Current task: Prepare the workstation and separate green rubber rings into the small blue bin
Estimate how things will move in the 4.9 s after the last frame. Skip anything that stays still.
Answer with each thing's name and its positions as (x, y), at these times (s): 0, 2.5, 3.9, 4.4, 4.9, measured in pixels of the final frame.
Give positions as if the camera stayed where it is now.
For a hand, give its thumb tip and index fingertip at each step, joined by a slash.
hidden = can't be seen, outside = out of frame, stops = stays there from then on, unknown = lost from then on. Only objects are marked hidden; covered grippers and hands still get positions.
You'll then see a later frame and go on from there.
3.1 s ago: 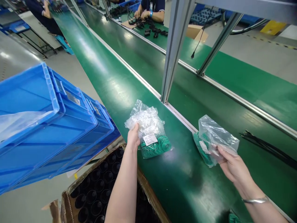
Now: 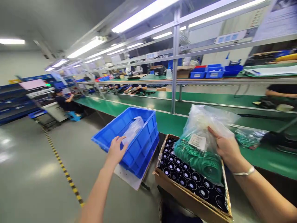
labeled zip bag of green rings: (207, 125) (207, 125) (207, 125) (204, 124) (200, 115)
bag of white parts with green label: (132, 131) (111, 137) hidden (110, 134) (110, 134)
left hand: (120, 144)/(119, 139) (107, 136)/(110, 131) unknown

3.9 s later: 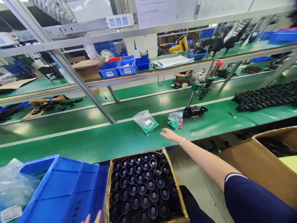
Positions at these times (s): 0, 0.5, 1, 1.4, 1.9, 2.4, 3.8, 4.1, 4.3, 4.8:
labeled zip bag of green rings: (146, 123) (143, 122) (132, 124) (114, 163) (83, 196) (64, 208) (50, 219) outside outside outside
right hand: (153, 134)/(153, 131) (141, 118)/(142, 118) (127, 121)/(127, 125) (98, 157)/(99, 161) (57, 202)/(61, 193) outside outside (22, 221)/(30, 213) (45, 210)/(52, 212) (76, 193)/(78, 198)

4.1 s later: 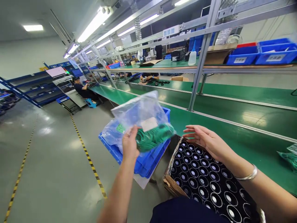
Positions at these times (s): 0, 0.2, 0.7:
labeled zip bag of green rings: (145, 124) (126, 117) (129, 119)
left hand: (130, 126)/(133, 129) (108, 118)/(113, 122) (111, 119)/(117, 123)
right hand: (188, 128)/(179, 128) (189, 132)/(181, 137) (195, 138)/(189, 142)

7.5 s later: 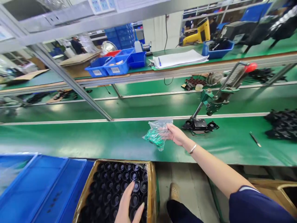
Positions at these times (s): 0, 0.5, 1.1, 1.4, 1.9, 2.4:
small zip bag of green rings: (157, 134) (154, 212) (161, 125) (158, 119) (152, 111) (143, 118)
left hand: (132, 201)/(127, 183) (141, 202)/(131, 186) (134, 146)/(137, 143) (145, 139)/(148, 135) (139, 128)/(147, 126) (139, 128)/(149, 130)
right hand: (159, 124)/(156, 126) (158, 169)/(154, 161) (162, 112)/(167, 115) (151, 99)/(157, 107) (138, 90)/(143, 99) (136, 103)/(140, 107)

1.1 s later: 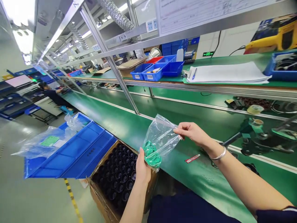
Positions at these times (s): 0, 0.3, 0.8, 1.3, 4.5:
small zip bag of green rings: (159, 142) (160, 136) (158, 127) (152, 130) (156, 147)
left hand: (135, 147)/(141, 146) (149, 146)/(154, 143) (149, 134)/(157, 135) (149, 134)/(158, 139) (146, 124)/(149, 126)
right hand: (167, 131)/(174, 135) (160, 116)/(165, 124) (152, 104)/(156, 112) (152, 113)/(155, 116) (176, 133)/(171, 132)

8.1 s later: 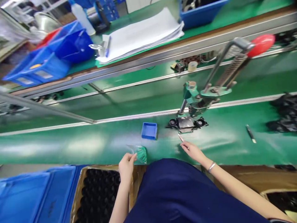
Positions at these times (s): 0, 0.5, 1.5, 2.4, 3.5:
small zip bag of green rings: (138, 154) (145, 151) (144, 150) (146, 152) (142, 149)
left hand: (128, 153)/(127, 158) (144, 159)/(143, 166) (134, 153)/(136, 160) (137, 152)/(138, 157) (144, 159)/(144, 163)
right hand: (175, 145)/(173, 146) (137, 152)/(140, 154) (143, 150)/(144, 152) (139, 147)/(140, 151) unknown

